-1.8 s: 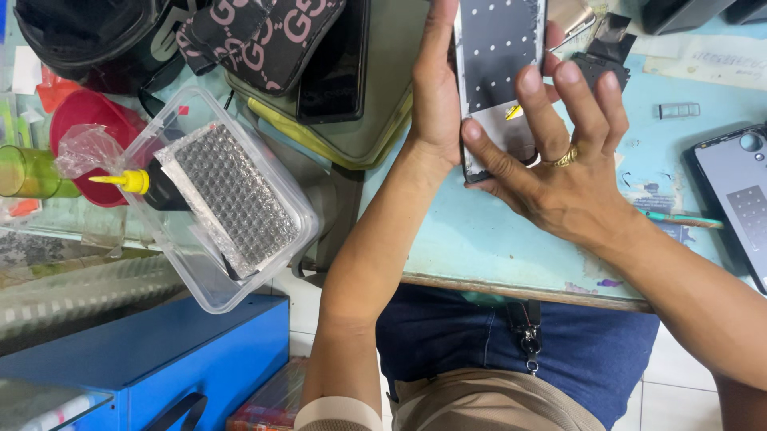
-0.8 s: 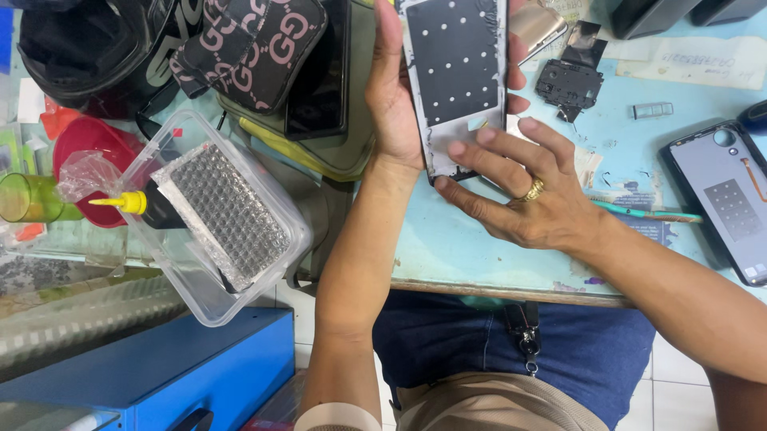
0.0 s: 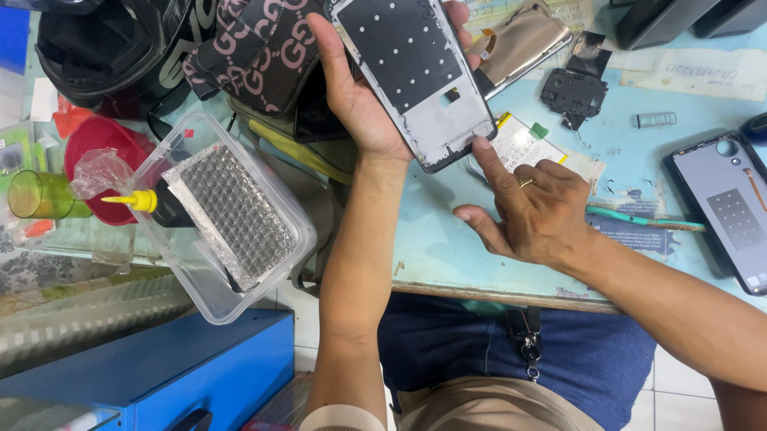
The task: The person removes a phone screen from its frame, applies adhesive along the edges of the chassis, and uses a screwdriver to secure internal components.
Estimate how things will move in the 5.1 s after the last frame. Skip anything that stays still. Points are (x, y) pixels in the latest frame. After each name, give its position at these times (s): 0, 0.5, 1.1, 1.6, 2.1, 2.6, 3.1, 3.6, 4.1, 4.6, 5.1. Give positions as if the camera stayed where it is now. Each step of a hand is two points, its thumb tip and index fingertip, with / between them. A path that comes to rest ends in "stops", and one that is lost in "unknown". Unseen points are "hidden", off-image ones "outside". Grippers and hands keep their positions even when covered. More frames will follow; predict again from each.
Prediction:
phone chassis with dotted black panel: (409, 66) (436, 69) (457, 77) (499, 93) (536, 119) (531, 110) (526, 108) (524, 110) (538, 124) (545, 125) (544, 122)
left hand: (306, 25)/(427, 6) (338, 27)/(457, 19) (372, 33)/(477, 28) (432, 43)/(530, 43) (485, 67)/(565, 75) (468, 53)/(566, 57) (465, 50)/(556, 73) (466, 53)/(553, 72) (495, 71)/(578, 83) (525, 96)/(582, 76) (529, 95)/(580, 84)
right hand: (456, 208)/(484, 137) (441, 228)/(441, 159) (442, 219)/(448, 142) (453, 202)/(474, 119) (479, 168)/(531, 76) (499, 144)/(567, 47) (515, 131)/(598, 37) (546, 113)/(583, 68) (609, 63)/(611, 62) (612, 68)/(615, 53) (614, 64)/(614, 53)

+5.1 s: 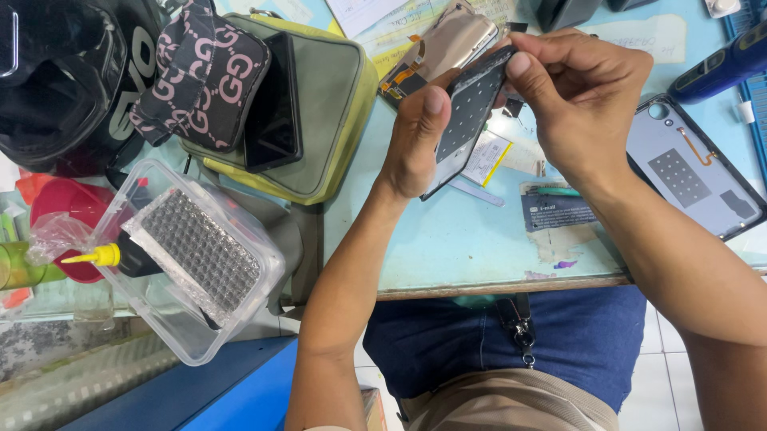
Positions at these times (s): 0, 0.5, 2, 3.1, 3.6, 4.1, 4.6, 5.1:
phone chassis with dotted black panel: (464, 121) (429, 112) (400, 112) (377, 112) (392, 110) (392, 114) (392, 112) (367, 98)
left hand: (436, 100)/(493, 78) (355, 58)/(447, 62) (318, 85)/(414, 79) (292, 73)/(388, 69) (307, 75)/(400, 73) (316, 68)/(402, 73) (316, 71)/(405, 78) (278, 59)/(374, 46)
right hand: (511, 56)/(510, 46) (481, 89)/(479, 28) (445, 126)/(448, 129) (449, 158)/(437, 135) (427, 183)/(423, 150) (435, 185)/(427, 164) (434, 185)/(424, 158) (454, 103)/(449, 98)

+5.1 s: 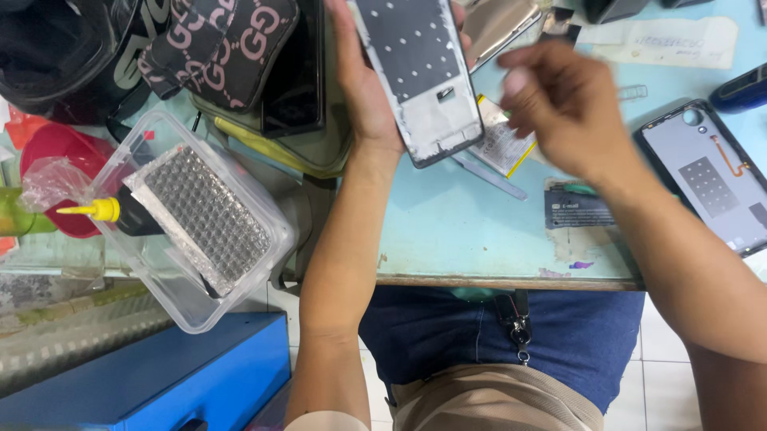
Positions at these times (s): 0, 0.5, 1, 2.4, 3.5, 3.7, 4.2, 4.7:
phone chassis with dotted black panel: (416, 62) (501, 14) (500, 39) (511, 119) (432, 107) (431, 107) (429, 61) (441, 25)
left hand: (323, 2)/(434, 1) (458, 25)/outside (449, 17)/(452, 13) (498, 64)/(490, 82) (403, 42)/outside (420, 41)/outside outside outside
right hand: (508, 81)/(502, 74) (513, 75)/(524, 96) (509, 79)/(516, 75) (554, 56)/(556, 58) (505, 86)/(521, 90) (514, 79)/(524, 86) (439, 156)/(452, 141) (462, 128)/(456, 129)

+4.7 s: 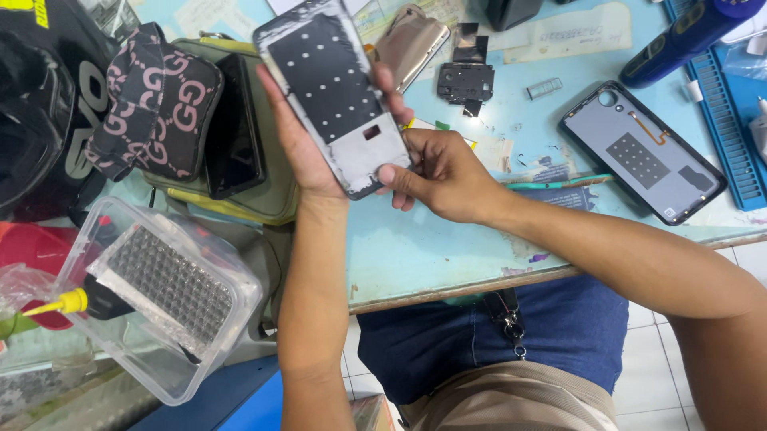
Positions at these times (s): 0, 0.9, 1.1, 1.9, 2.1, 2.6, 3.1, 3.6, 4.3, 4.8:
phone chassis with dotted black panel: (336, 96) (284, 109) (288, 118) (347, 76) (354, 87) (314, 100) (298, 110) (320, 121) (342, 126) (322, 131)
left hand: (248, 69)/(362, 58) (201, 134)/(300, 69) (205, 152)/(312, 79) (287, 136)/(358, 28) (315, 145)/(376, 31) (262, 160)/(326, 59) (240, 159)/(328, 76) (281, 201)/(329, 74) (306, 212)/(354, 79) (291, 219)/(313, 76)
right hand: (383, 172)/(381, 173) (387, 161)/(375, 156) (388, 162)/(377, 154) (420, 126)/(429, 143) (410, 142)/(414, 128) (401, 125)/(389, 137) (395, 139)/(387, 133) (391, 154)/(388, 130) (397, 151)/(395, 137) (385, 177)/(378, 119)

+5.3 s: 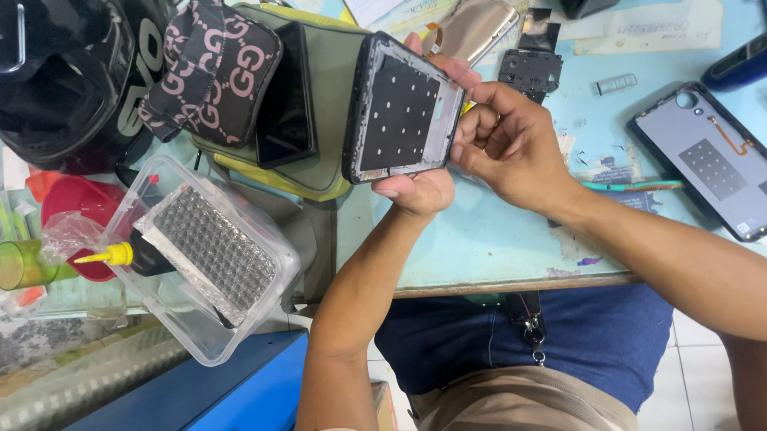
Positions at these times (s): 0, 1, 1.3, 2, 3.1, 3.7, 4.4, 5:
phone chassis with dotted black panel: (403, 111) (373, 65) (434, 65) (480, 107) (490, 114) (497, 112) (449, 69) (421, 115)
left hand: (373, 197)/(413, 48) (303, 88)/(424, 45) (355, 46)/(476, 34) (412, 59)/(515, 80) (435, 63)/(517, 87) (459, 65)/(458, 66) (404, 57)/(424, 49) (345, 70)/(448, 93)
right hand: (455, 149)/(458, 100) (485, 95)/(471, 107) (543, 51)/(527, 75) (538, 62)/(532, 69) (535, 61)/(519, 52) (522, 63)/(522, 63) (459, 137)/(452, 100) (432, 192)/(430, 148)

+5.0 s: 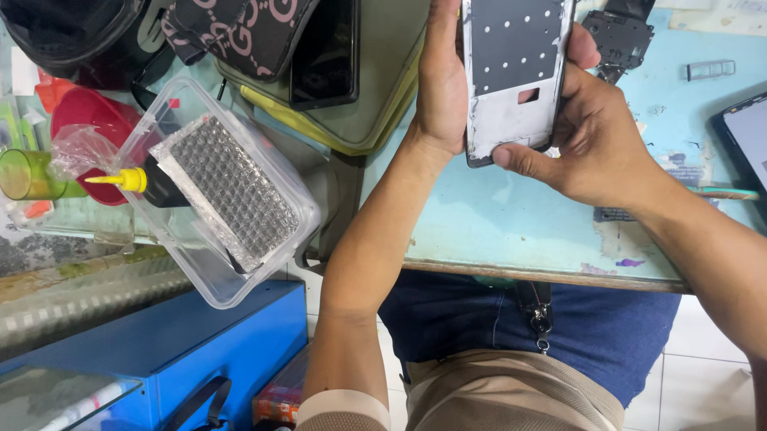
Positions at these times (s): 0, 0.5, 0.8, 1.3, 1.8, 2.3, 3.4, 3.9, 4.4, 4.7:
phone chassis with dotted black panel: (515, 57) (488, 52) (487, 50) (497, 55) (502, 62) (499, 61) (504, 64) (508, 64) (510, 62) (515, 63)
left hand: outside/(562, 33) outside/(520, 12) (383, 15)/(520, 21) outside/(538, 22) outside/(544, 32) outside/(527, 19) outside/(531, 21) outside/(532, 19) outside/(531, 23) outside/(538, 20)
right hand: (500, 155)/(512, 102) (512, 143)/(509, 95) (511, 135)/(514, 92) (518, 140)/(512, 121) (513, 146)/(508, 132) (513, 142)/(508, 133) (506, 147)/(507, 134) (509, 139)/(510, 132) (508, 147)/(511, 142) (506, 155)/(521, 144)

